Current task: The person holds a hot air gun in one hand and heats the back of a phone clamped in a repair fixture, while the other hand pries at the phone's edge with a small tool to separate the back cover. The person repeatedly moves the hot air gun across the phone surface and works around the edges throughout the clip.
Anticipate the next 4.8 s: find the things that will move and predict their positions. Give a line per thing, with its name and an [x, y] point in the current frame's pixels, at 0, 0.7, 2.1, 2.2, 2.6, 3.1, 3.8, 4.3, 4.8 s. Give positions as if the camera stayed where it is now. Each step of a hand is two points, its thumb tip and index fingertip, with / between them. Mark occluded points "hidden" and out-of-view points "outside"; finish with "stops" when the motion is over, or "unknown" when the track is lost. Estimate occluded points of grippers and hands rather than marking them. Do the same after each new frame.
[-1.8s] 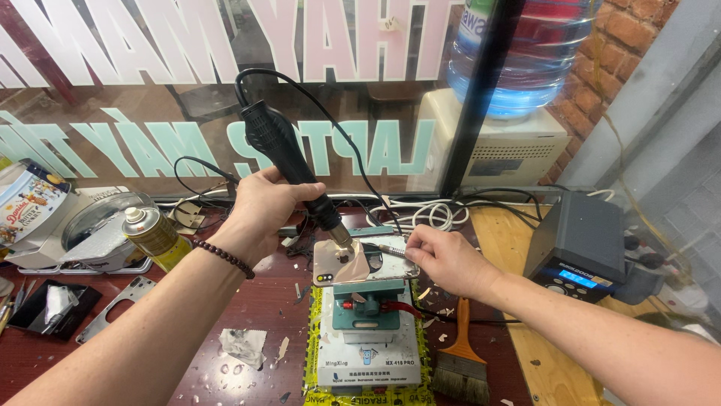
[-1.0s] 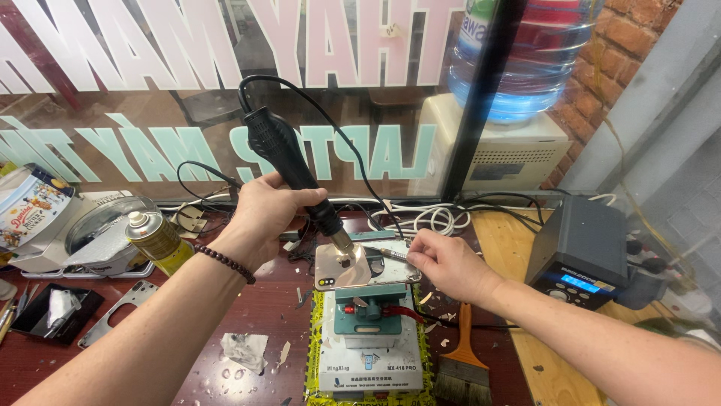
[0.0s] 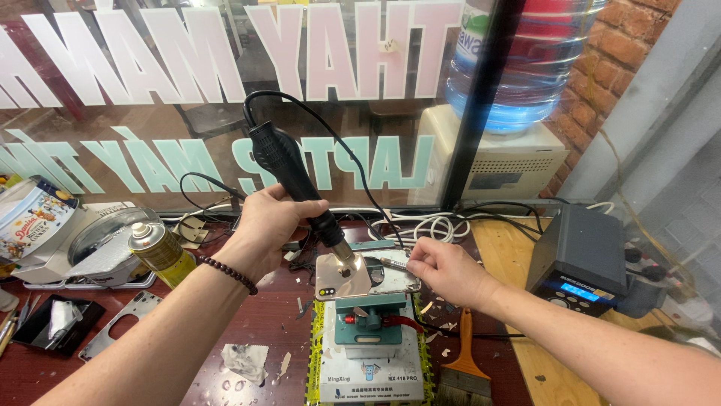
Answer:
right hand: [410, 266]/[415, 266] [409, 267]/[415, 268] [407, 254]/[410, 250] [406, 256]/[411, 253] [401, 263]/[402, 259] [402, 265]/[403, 262] [401, 265]/[405, 264] [400, 264]/[401, 262] [403, 261]/[405, 258]

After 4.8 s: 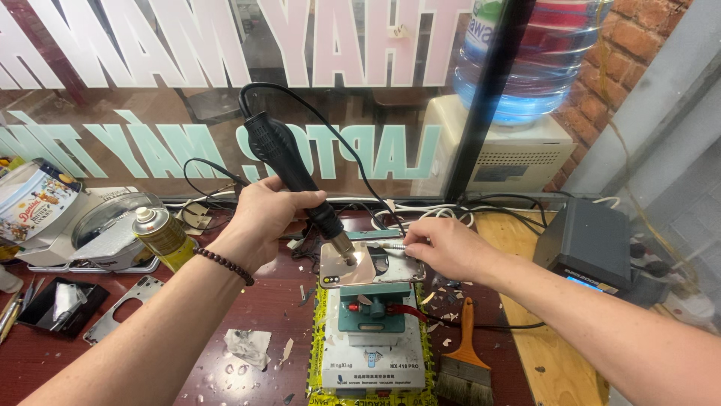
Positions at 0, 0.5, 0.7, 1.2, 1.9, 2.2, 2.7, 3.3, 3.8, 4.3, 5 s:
thin metal pry knife: [394, 246] [397, 248] [397, 246] [397, 254] [394, 261] [396, 265] [390, 272] [390, 279] [405, 286] stops
right hand: [408, 250]/[411, 248] [412, 254]/[413, 248] [411, 250]/[410, 247] [411, 254]/[409, 252] [411, 264]/[408, 261] [409, 269]/[406, 265] [405, 276]/[403, 270] [402, 281]/[402, 277] [420, 293]/[424, 288] [415, 291]/[419, 289] [412, 290]/[416, 294]

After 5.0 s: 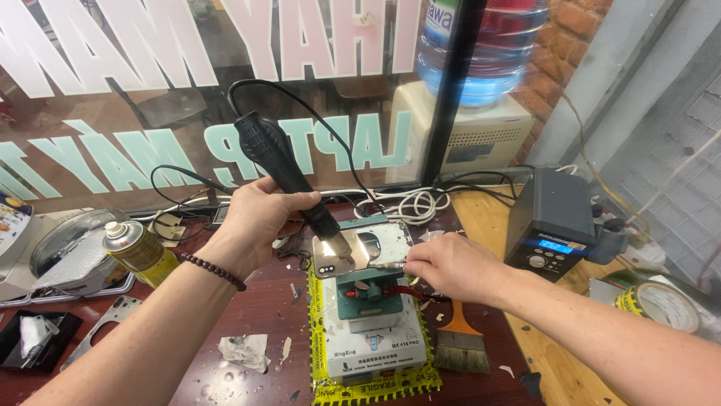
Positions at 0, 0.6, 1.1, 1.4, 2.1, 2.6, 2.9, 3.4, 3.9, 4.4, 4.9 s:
black hot air gun: [287, 174] [288, 171] [286, 172] [284, 172] [294, 172] [275, 170] [259, 172] [256, 171] [260, 167] [264, 167] [268, 165]
thin metal pry knife: [397, 265] [394, 264] [395, 264] [393, 261] [395, 265] [382, 253] [373, 236] [373, 242] [390, 227] [395, 236] [383, 238]
left hand: [315, 196]/[309, 191] [316, 193]/[312, 189] [312, 193]/[308, 191] [312, 193]/[308, 191] [321, 194]/[317, 190] [302, 194]/[294, 192] [289, 195]/[284, 191] [287, 195]/[280, 192] [290, 189]/[286, 186] [294, 187]/[287, 184] [297, 185]/[289, 183]
right hand: [409, 267]/[413, 271] [407, 268]/[412, 270] [408, 269]/[416, 267] [408, 262]/[415, 262] [408, 267]/[422, 279] [397, 254]/[410, 262] [384, 241]/[398, 251] [391, 240]/[407, 250] [401, 233]/[416, 242] [410, 239]/[422, 241] [394, 237]/[408, 239]

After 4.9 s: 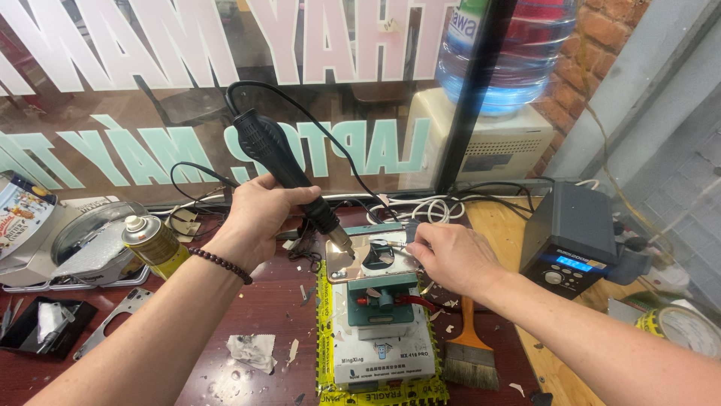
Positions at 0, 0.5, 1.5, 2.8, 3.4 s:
black hot air gun: [287, 169] [288, 169] [294, 157] [296, 165] [302, 159]
left hand: [315, 190]/[307, 188] [318, 190]/[310, 189] [322, 179]/[316, 174] [323, 184]/[316, 178] [326, 178]/[320, 173]
right hand: [409, 247]/[423, 249] [402, 248]/[415, 249] [416, 241]/[422, 241] [409, 234]/[417, 232] [411, 236]/[417, 236]

